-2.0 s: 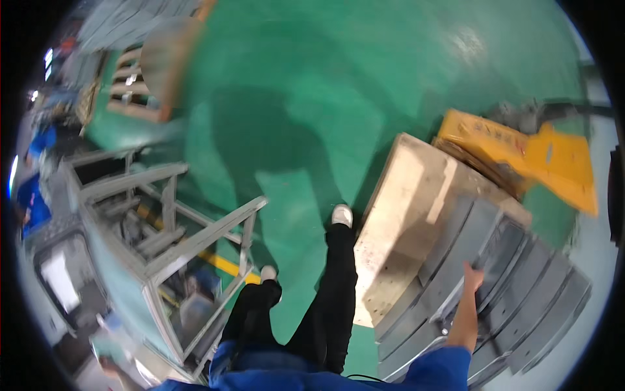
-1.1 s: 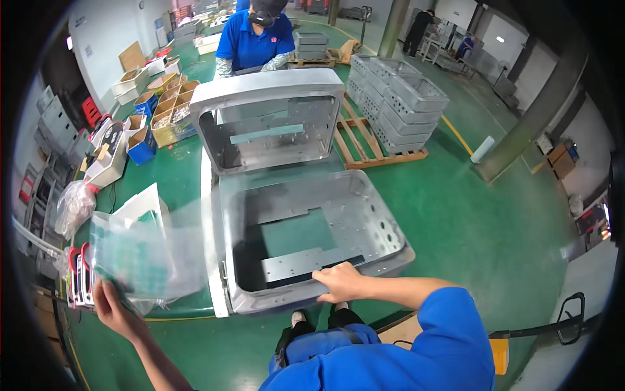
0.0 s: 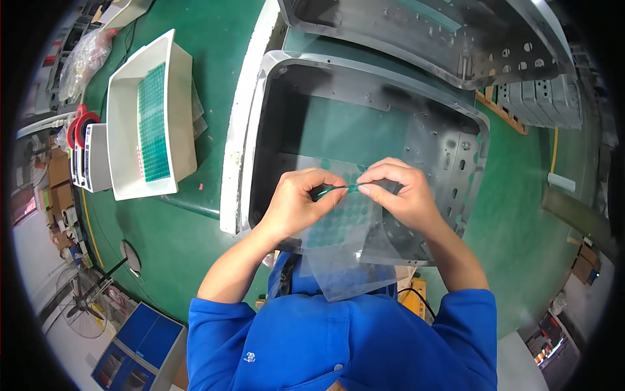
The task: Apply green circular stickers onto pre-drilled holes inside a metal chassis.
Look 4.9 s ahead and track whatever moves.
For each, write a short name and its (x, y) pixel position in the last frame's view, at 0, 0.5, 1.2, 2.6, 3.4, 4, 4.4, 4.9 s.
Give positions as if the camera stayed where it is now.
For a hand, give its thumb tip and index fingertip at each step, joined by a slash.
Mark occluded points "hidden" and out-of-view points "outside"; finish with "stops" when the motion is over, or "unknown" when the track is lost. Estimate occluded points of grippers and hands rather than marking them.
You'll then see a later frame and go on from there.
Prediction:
clear sheets of green stickers: (344, 227) (349, 217) (354, 226) (356, 234) (355, 233) (358, 234) (360, 235) (352, 233)
green round sticker: (355, 187) (365, 139) (371, 103) stops
green round sticker: hidden hidden hidden (367, 199) (418, 153) stops
left hand: (340, 195)/(338, 187) (338, 179)/(333, 177) (348, 198)/(343, 195) (350, 206)/(348, 199) (348, 199)/(343, 197) (351, 201)/(345, 198) (353, 200)/(347, 197) (346, 207)/(340, 201)
right hand: (366, 191)/(366, 184) (367, 141)/(370, 138) (378, 105)/(376, 103) (374, 205)/(372, 197) (421, 154)/(421, 152) (416, 151)/(417, 151) (417, 152)/(418, 151) (370, 197)/(370, 186)

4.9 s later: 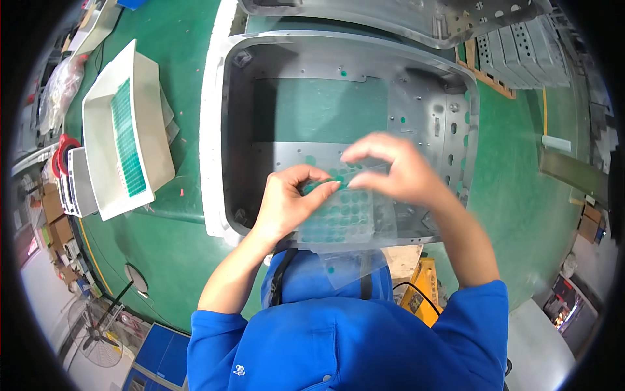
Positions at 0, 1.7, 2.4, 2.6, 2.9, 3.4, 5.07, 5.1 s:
clear sheets of green stickers: (342, 215) (341, 245) (340, 244) (340, 244) (340, 245) (339, 245) (308, 254) (308, 254)
left hand: (331, 187)/(324, 181) (320, 217)/(314, 215) (320, 215)/(315, 214) (320, 215)/(314, 214) (320, 216)/(314, 213) (319, 214)/(313, 211) (278, 224)/(272, 227) (278, 224)/(272, 228)
right hand: (356, 171)/(354, 159) (348, 148)/(348, 147) (347, 150)/(347, 148) (347, 149)/(348, 148) (347, 150)/(348, 148) (348, 145)/(351, 138) (357, 167)/(357, 166) (356, 166)/(356, 166)

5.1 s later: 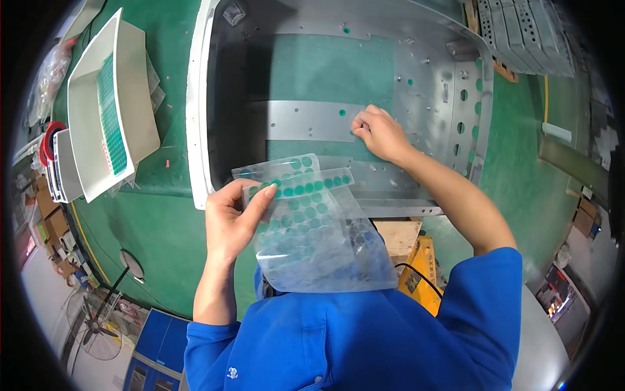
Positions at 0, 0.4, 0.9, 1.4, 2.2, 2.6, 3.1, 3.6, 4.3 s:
clear sheets of green stickers: (308, 225) (309, 224) (310, 223) (295, 262) (329, 284) (350, 283) (355, 272) (322, 271) (328, 266)
green round sticker: hidden hidden hidden hidden (303, 270) (325, 270) (316, 204) (310, 163) (306, 162)
left hand: (272, 190)/(265, 195) (273, 191)/(266, 196) (272, 188)/(268, 192) (267, 236)/(265, 230) (304, 270)/(300, 269) (324, 272)/(320, 270) (322, 261)/(318, 261) (272, 275)/(276, 282) (279, 267)/(280, 269)
right hand: (359, 131)/(359, 131) (357, 132)/(358, 131) (356, 133)/(360, 127) (296, 231)/(289, 220) (318, 262)/(312, 259) (338, 261)/(337, 262) (341, 243)/(342, 240) (319, 159)/(318, 157) (316, 158)/(315, 157)

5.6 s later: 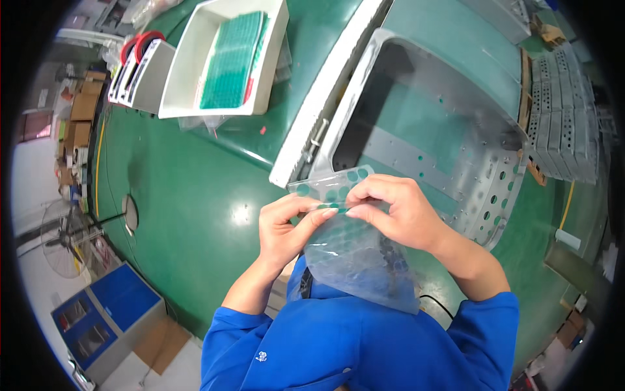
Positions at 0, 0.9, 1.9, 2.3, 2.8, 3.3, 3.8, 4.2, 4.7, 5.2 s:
gray metal chassis: (422, 142) (422, 142) (422, 142) (422, 142) (422, 142) (422, 142) (422, 142) (438, 174) (482, 101) (434, 125)
clear sheets of green stickers: (352, 239) (301, 164) (247, 204) (251, 202) (253, 199) (258, 196) (263, 193) (266, 191) (318, 115) (378, 51)
left hand: (325, 211)/(323, 209) (266, 137)/(268, 141) (215, 164)/(219, 170) (218, 161)/(223, 168) (223, 159)/(226, 167) (230, 158)/(233, 166) (231, 157)/(234, 162) (222, 157)/(227, 163) (304, 28)/(317, 30) (334, 27)/(343, 32)
right hand: (357, 212)/(354, 198) (378, 95)/(380, 95) (368, 99)/(371, 101) (368, 97)/(368, 98) (367, 97)/(367, 98) (382, 98)/(375, 89) (375, 138)/(379, 125) (405, 238)/(414, 241) (602, 161)/(588, 138) (514, 142)/(495, 142)

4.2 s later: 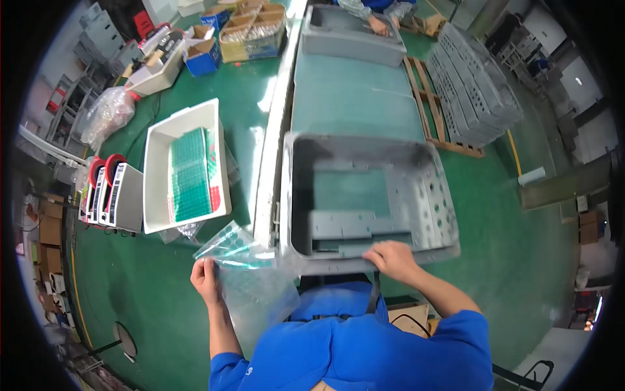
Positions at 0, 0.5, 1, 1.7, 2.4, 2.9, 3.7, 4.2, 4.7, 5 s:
gray metal chassis: (366, 203) (369, 135) (351, 170) stops
clear sheets of green stickers: (250, 274) (265, 203) (286, 138) (358, 157) (353, 158) (350, 158) (349, 157) (348, 160) (347, 167) (347, 159)
green round sticker: hidden hidden hidden (354, 148) (343, 121) (338, 122) (336, 123) (336, 115) stops
left hand: (207, 260)/(212, 263) (234, 145)/(242, 144) (251, 134)/(258, 134) (348, 154)/(348, 153) (338, 154)/(337, 158) (339, 157)/(337, 161) (336, 156)/(335, 162) (343, 165)/(340, 164) (332, 174)/(329, 173) (352, 175)/(338, 149)
right hand: (365, 257)/(374, 257) (485, 100)/(466, 95) (418, 143)/(405, 153) (362, 152)/(358, 147) (348, 121)/(347, 119) (343, 120)/(343, 120) (341, 119)/(343, 115) (360, 161)/(359, 154) (374, 174)/(371, 165) (378, 174)/(374, 170)

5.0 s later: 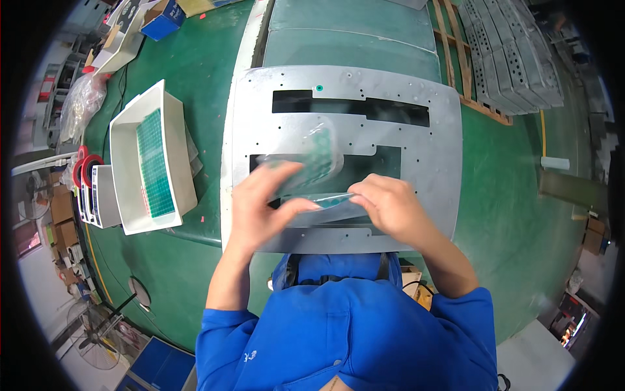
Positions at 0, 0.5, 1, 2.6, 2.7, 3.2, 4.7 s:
clear sheets of green stickers: (314, 176) (342, 210) (340, 205) (338, 204) (338, 206) stops
green round sticker: hidden (352, 193) (350, 181) (362, 129) (363, 130) (350, 144) (350, 144)
left hand: (315, 207)/(298, 167) (340, 202)/(339, 194) (340, 187)/(339, 184) (334, 176)/(332, 178) (333, 177)/(331, 180) (334, 182)/(331, 182) (329, 182)/(326, 182)
right hand: (361, 196)/(357, 190) (362, 193)/(357, 193) (362, 181)/(361, 175) (367, 129)/(369, 126) (367, 131)/(371, 125) (351, 178)/(348, 172) (354, 144)/(358, 135)

